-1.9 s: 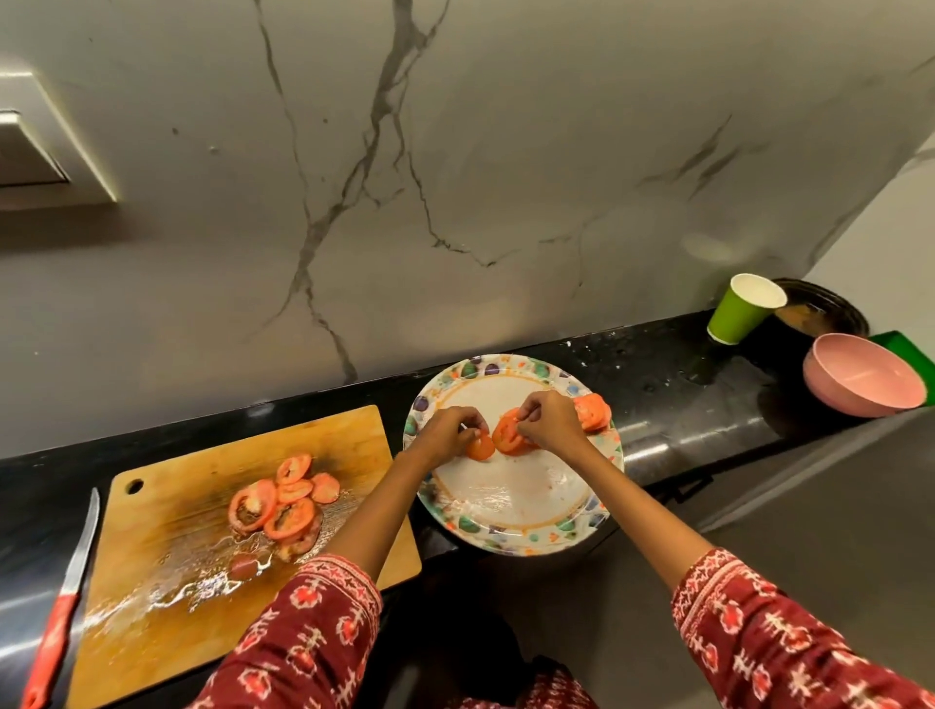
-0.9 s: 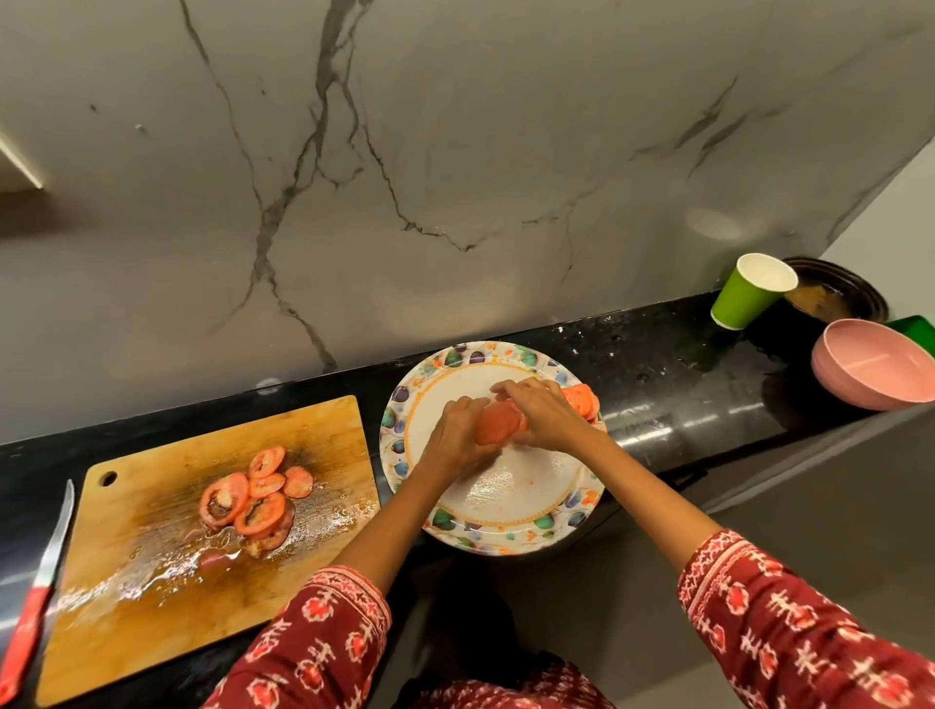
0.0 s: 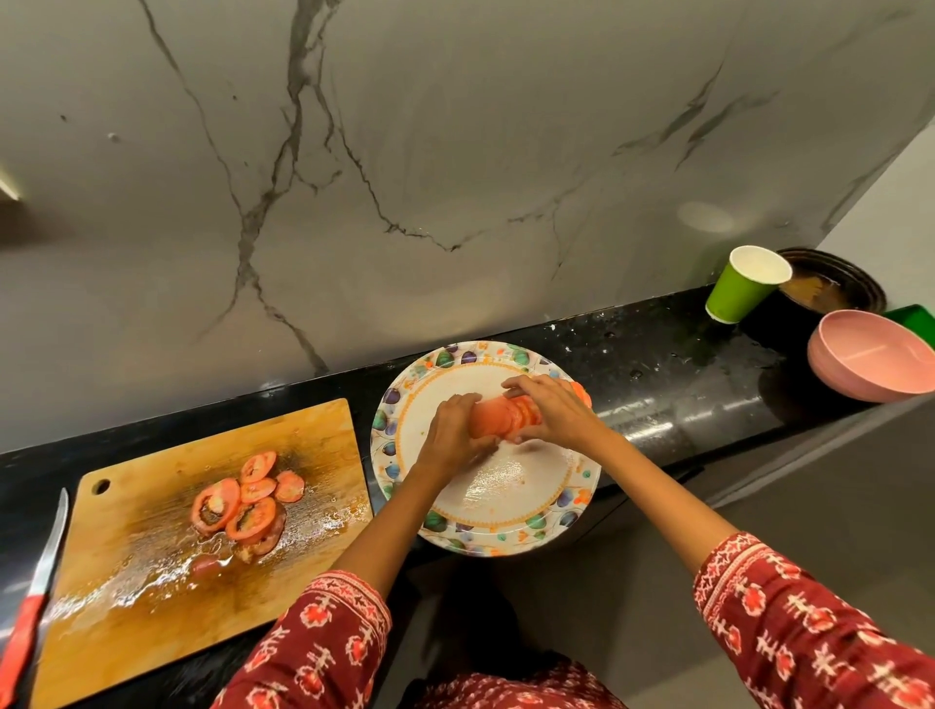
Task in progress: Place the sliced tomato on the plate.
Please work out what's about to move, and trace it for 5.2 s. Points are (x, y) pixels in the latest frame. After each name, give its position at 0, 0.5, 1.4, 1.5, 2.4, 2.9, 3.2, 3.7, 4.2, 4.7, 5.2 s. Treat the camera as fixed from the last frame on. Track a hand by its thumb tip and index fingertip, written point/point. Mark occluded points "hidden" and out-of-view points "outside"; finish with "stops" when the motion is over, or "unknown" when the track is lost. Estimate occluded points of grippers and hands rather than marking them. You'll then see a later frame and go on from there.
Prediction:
large seeded tomato slice: (215, 504) (215, 504) (215, 504) (215, 504) (215, 504) (215, 504) (208, 509) (218, 509) (177, 498) (279, 465) (420, 445)
ring-shaped tomato slice: (251, 519) (251, 519) (251, 519) (251, 519) (251, 519) (251, 519) (245, 528) (256, 528) (255, 497) (340, 461) (484, 419)
left hand: (499, 438)/(478, 392) (488, 448)/(468, 397) (481, 440)/(463, 410) (480, 443)/(462, 409) (223, 513)/(217, 493) (181, 541)/(183, 522) (213, 537)/(201, 507) (218, 525)/(211, 512) (179, 499)/(181, 502) (278, 460)/(283, 466) (420, 432)/(417, 438)
right hand: (510, 438)/(502, 386) (514, 434)/(507, 385) (494, 431)/(483, 389) (495, 432)/(482, 389) (350, 477)/(346, 445) (258, 515)/(272, 515) (251, 523)/(266, 518) (255, 532)/(269, 517) (256, 486)/(263, 486) (354, 450)/(353, 462) (493, 418)/(495, 415)

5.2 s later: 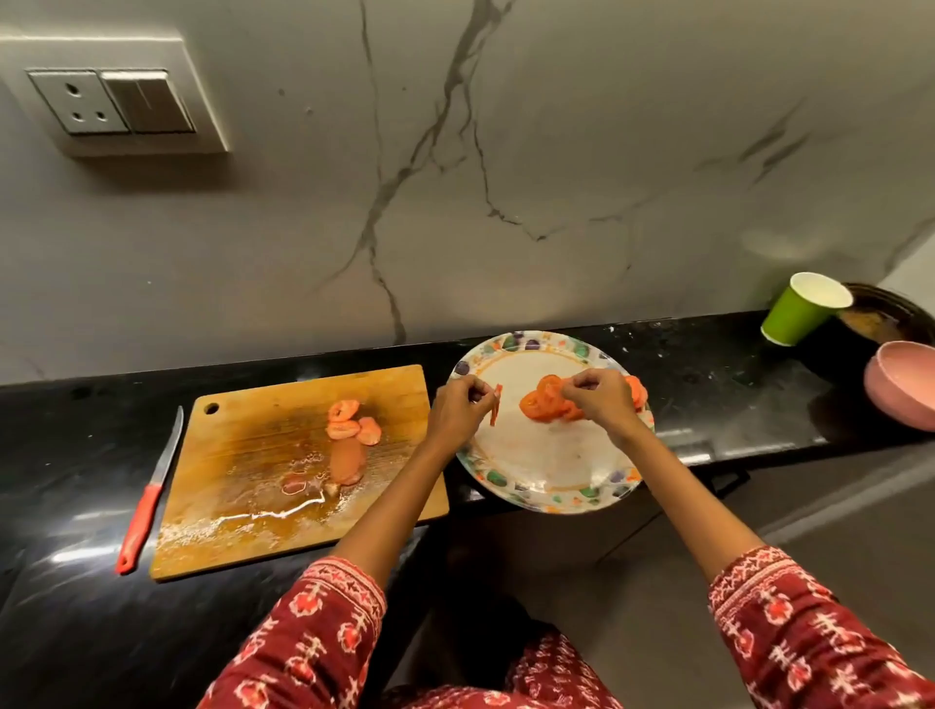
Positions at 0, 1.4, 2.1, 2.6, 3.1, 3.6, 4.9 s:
large seeded tomato slice: (495, 403) (528, 400) stops
left hand: (497, 391)/(493, 398) (540, 415)/(519, 373) (534, 427)/(513, 374) (534, 420)/(518, 374) (528, 419)/(509, 373) (491, 396)/(487, 368) (301, 439)/(300, 418)
right hand: (561, 390)/(563, 388) (575, 377)/(568, 370) (575, 375)/(570, 364) (536, 410)/(539, 367) (539, 408)/(543, 360) (534, 384)/(543, 357) (364, 410)/(367, 379)

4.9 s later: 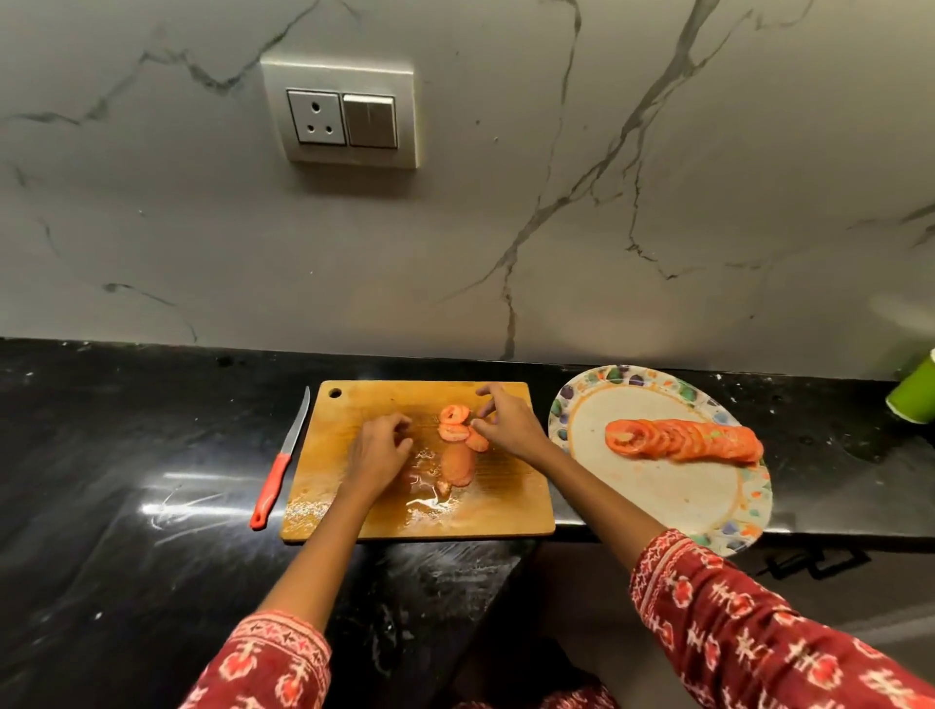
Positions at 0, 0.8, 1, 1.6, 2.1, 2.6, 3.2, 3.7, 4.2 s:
thin tomato slice: hidden hidden (446, 419) (511, 413) (522, 415) (527, 412) (516, 416) (534, 417) (617, 433)
thin tomato slice: (457, 463) (457, 463) (457, 463) (457, 463) (452, 464) (464, 453) (457, 458) (460, 416) (581, 420)
left hand: (411, 437)/(411, 417) (408, 428)/(408, 408) (405, 431)/(407, 412) (445, 451)/(446, 435) (441, 459)/(441, 451) (463, 441)/(465, 436) (462, 450)/(449, 448) (462, 407)/(459, 401) (574, 417)/(572, 414)
right hand: (472, 419)/(477, 390) (437, 412)/(447, 404) (441, 414)/(442, 406) (504, 415)/(505, 414) (518, 423)/(515, 421) (522, 419)/(520, 416) (513, 424)/(512, 421) (542, 417)/(543, 414) (629, 431)/(629, 427)

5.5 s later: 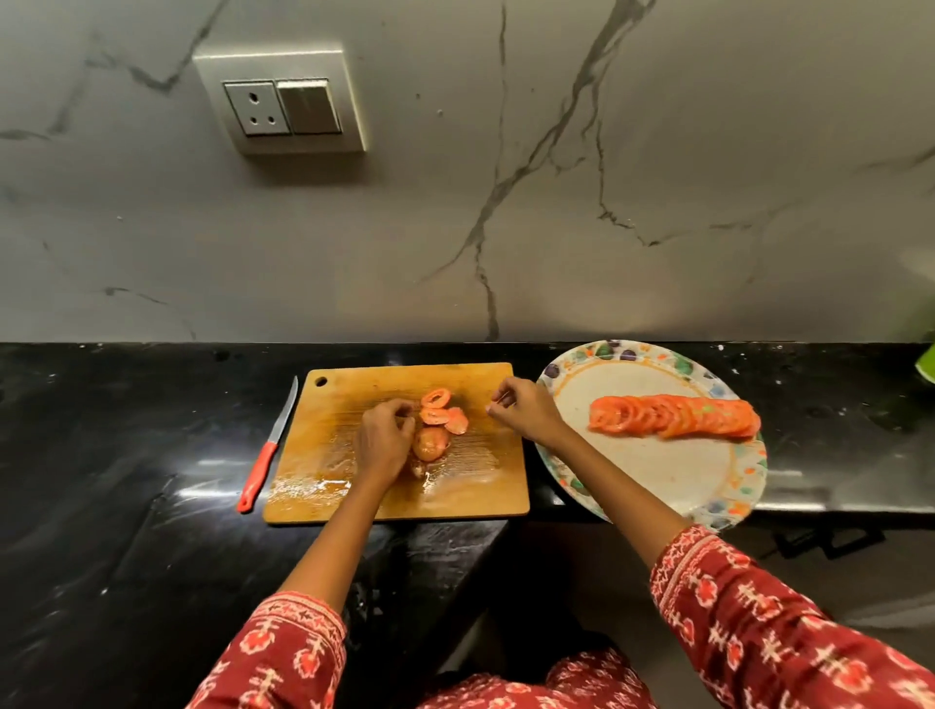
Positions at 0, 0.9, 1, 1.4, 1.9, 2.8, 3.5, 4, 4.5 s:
small tomato slice: (456, 421) (468, 421) (480, 417) (592, 405) (599, 408) (618, 409) hidden hidden hidden
small tomato slice: (435, 415) (425, 409) (435, 399) (522, 409) (580, 413) (600, 410) (590, 415) stops
left hand: (413, 417)/(412, 405) (434, 409)/(422, 409) (438, 405)/(429, 403) (510, 411)/(510, 404) (572, 411)/(573, 408) (607, 426)/(595, 378) (585, 428)/(578, 385) (592, 414)/(579, 381) (559, 411)/(543, 363)
right hand: (486, 406)/(494, 401) (472, 419)/(473, 415) (487, 414)/(488, 409) (601, 403)/(602, 398) (616, 390)/(618, 389) (607, 424)/(612, 374) (596, 412)/(596, 376) (598, 423)/(600, 376) (600, 421)/(608, 382)

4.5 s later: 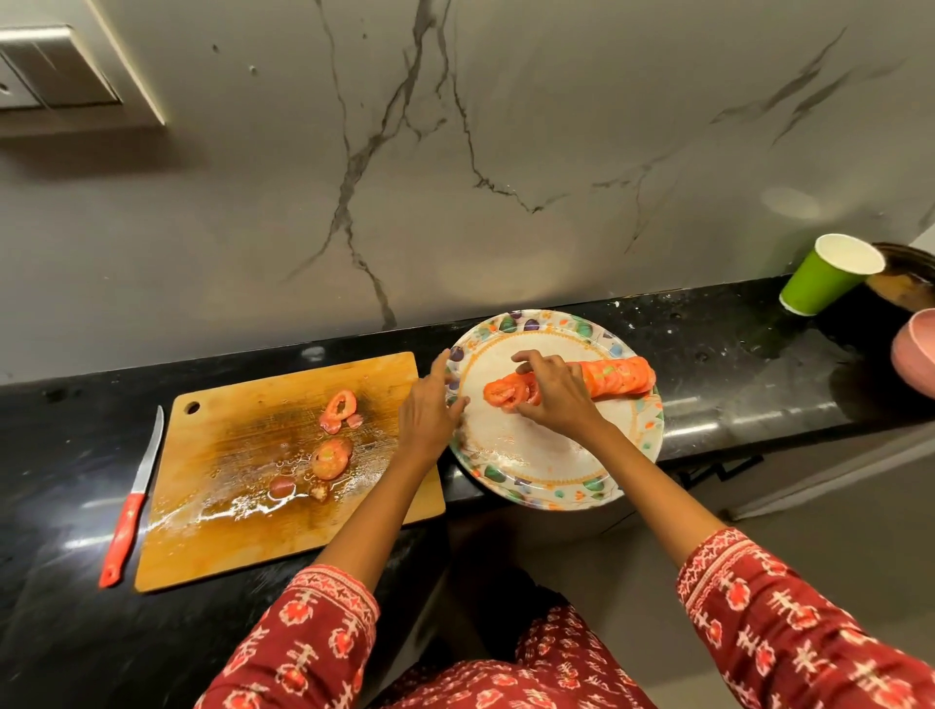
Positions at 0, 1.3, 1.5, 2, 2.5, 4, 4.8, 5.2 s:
small ring-shaped tomato slice: (340, 405) (336, 410) (335, 407) (337, 417) (378, 410) (501, 391) hidden hidden
tomato slice: (330, 458) (328, 459) (328, 457) (319, 459) (322, 459) (487, 395) stops
left hand: (467, 396)/(444, 348) (328, 465)/(322, 435) (330, 463)/(322, 437) (311, 456)/(311, 452) (328, 453)/(316, 456) (492, 417)/(473, 377) (503, 402)/(483, 357) (498, 393)/(472, 343)
right hand: (509, 401)/(513, 358) (346, 408)/(341, 392) (340, 402)/(330, 379) (343, 407)/(346, 401) (386, 406)/(389, 401) (522, 354)/(528, 360) (510, 371)/(502, 361) (499, 383)/(488, 356)

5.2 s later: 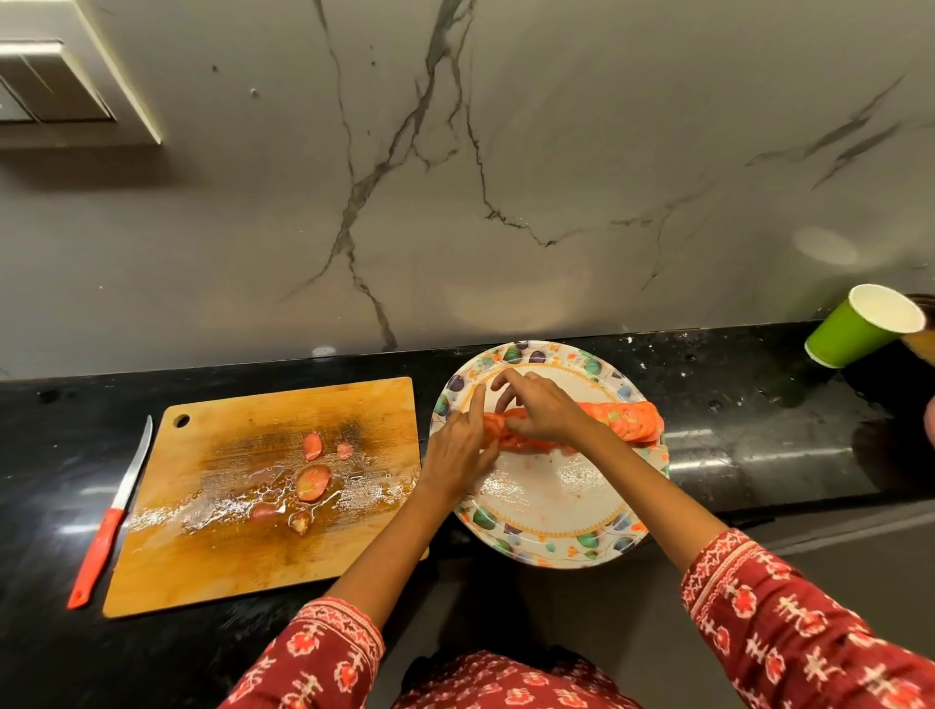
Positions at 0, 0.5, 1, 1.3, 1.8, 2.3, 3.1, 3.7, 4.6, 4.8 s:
thin tomato slice: (313, 482) (313, 482) (313, 482) (313, 482) (313, 482) (313, 482) (313, 482) (315, 488) (367, 458) (367, 462)
tiny translucent tomato slice: (264, 513) (264, 513) (264, 513) (264, 513) (264, 513) (264, 513) (264, 513) (258, 519) (281, 485) (311, 479)
left hand: (499, 433)/(476, 378) (491, 443)/(473, 399) (489, 443)/(477, 398) (495, 442)/(482, 398) (496, 438)/(480, 397) (485, 443)/(480, 399) (242, 504)/(244, 478) (266, 510)/(266, 484) (290, 487)/(292, 464) (319, 478)/(318, 457)
right hand: (501, 420)/(492, 390) (486, 427)/(476, 382) (489, 444)/(478, 380) (492, 436)/(486, 376) (496, 434)/(488, 375) (496, 429)/(497, 369) (355, 467)/(352, 442) (329, 475)/(322, 462) (377, 446)/(374, 439) (377, 451)/(373, 444)

